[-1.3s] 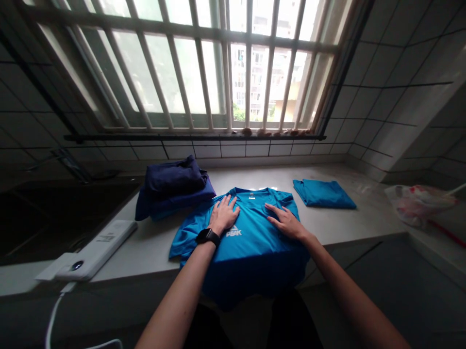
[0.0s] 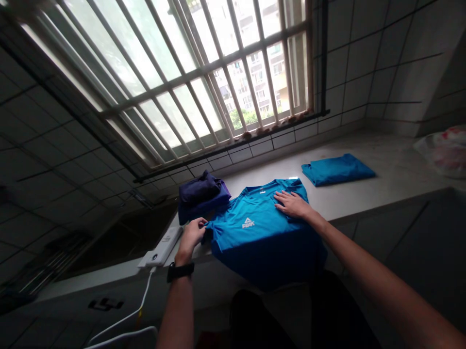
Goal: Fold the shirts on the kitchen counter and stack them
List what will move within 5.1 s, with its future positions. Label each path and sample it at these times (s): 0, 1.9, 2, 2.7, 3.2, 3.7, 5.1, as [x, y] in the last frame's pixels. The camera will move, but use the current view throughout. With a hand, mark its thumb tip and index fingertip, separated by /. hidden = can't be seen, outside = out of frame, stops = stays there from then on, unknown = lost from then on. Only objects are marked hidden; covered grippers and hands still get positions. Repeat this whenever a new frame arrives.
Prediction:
turquoise T-shirt: [265, 229] [268, 229] [266, 228] [267, 228] [266, 222] [267, 223] [266, 213]
right hand: [276, 205]/[272, 197] [278, 192]/[283, 192] [272, 181]/[277, 180] [306, 228]/[296, 223] [304, 209]/[296, 207] [313, 225]/[305, 213] [282, 222]/[272, 211]

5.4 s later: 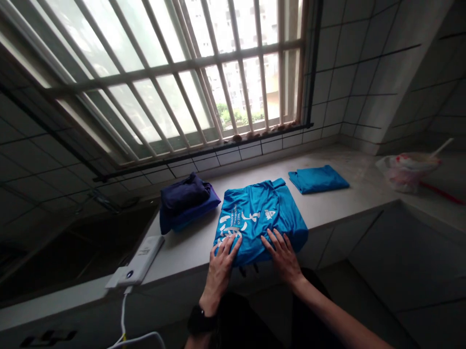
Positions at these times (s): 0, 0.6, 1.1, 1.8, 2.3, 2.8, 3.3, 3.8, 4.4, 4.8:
turquoise T-shirt: [259, 221] [255, 210] [255, 209] [255, 221] [252, 219] [257, 218] [211, 165] [185, 189] [185, 193] [182, 193]
left hand: [226, 257]/[241, 240] [221, 205]/[217, 199] [238, 220]/[235, 210] [238, 261]/[241, 235] [226, 218]/[228, 209] [247, 217]/[233, 213] [197, 158]/[192, 153] [173, 191]/[163, 186] [195, 187]/[193, 189] [194, 189]/[192, 189]
right hand: [274, 253]/[261, 239] [283, 187]/[273, 176] [267, 217]/[262, 212] [276, 253]/[256, 238] [273, 220]/[269, 224] [273, 210]/[273, 207] [276, 211]/[275, 207] stops

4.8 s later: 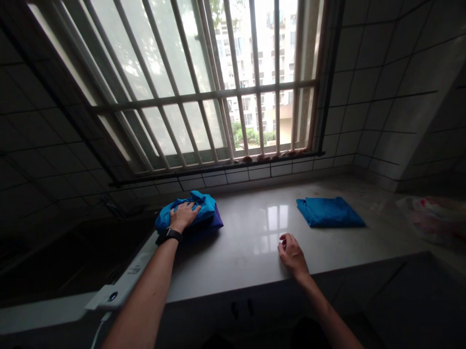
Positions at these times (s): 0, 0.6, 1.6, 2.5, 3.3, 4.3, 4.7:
turquoise T-shirt: [330, 212] [330, 212] [330, 212] [329, 211] [261, 228] [270, 237] [273, 243]
left hand: [199, 206]/[197, 205] [204, 202]/[203, 200] [239, 233]/[242, 233] [238, 234]/[241, 231] [245, 241]/[248, 238] [227, 229]/[232, 224] [233, 232]/[236, 220]
right hand: [282, 243]/[280, 241] [281, 241]/[280, 239] [281, 242]/[280, 241] [305, 215]/[303, 211] [263, 192]/[262, 195] [284, 199]/[282, 181] [277, 242]/[277, 237]

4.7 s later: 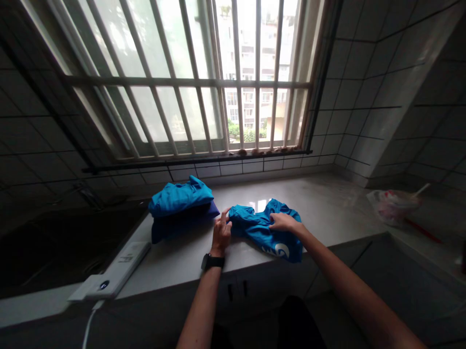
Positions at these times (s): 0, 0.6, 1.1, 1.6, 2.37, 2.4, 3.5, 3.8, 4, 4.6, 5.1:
turquoise T-shirt: [268, 230] [274, 249] [270, 237] [271, 255] [272, 248] [272, 248] [273, 250] [273, 257] [272, 271] [259, 242] [255, 247]
left hand: [229, 220]/[233, 209] [230, 221]/[233, 224] [213, 219]/[212, 222] [230, 218]/[227, 221] [221, 215]/[218, 222] [221, 215]/[217, 222] [236, 219]/[234, 220] [245, 244]/[245, 234] [237, 251]/[237, 243] [225, 215]/[230, 204] [194, 241]/[198, 242]
right hand: [271, 230]/[270, 225] [273, 222]/[272, 225] [307, 182]/[305, 180] [261, 237]/[264, 244] [282, 233]/[287, 225] [283, 233]/[289, 225] [271, 222]/[271, 218] [267, 238]/[268, 235] [283, 232]/[282, 238] [290, 205]/[286, 194] [286, 230]/[289, 220]

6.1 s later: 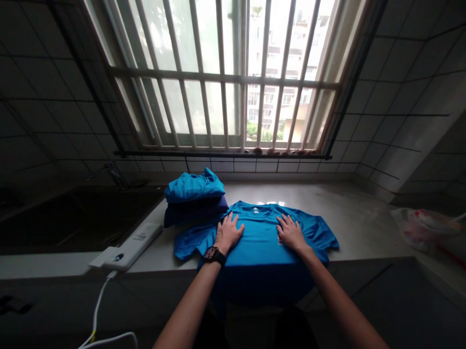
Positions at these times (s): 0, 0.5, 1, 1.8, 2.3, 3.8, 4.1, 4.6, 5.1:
right hand: [281, 226]/[278, 217] [286, 221]/[289, 214] stops

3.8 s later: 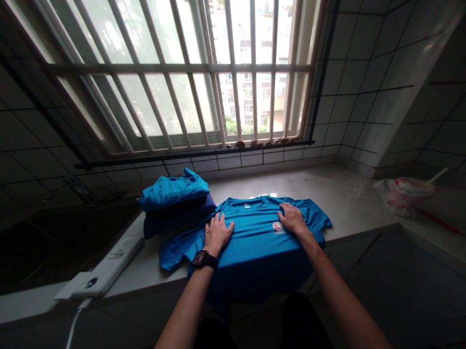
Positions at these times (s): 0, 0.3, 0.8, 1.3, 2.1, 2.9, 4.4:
right hand: [279, 212]/[279, 205] [279, 212]/[281, 205] [279, 212]/[279, 205] [278, 212]/[278, 205] [310, 203]/[313, 209] [279, 236]/[277, 228] [270, 217]/[267, 216]

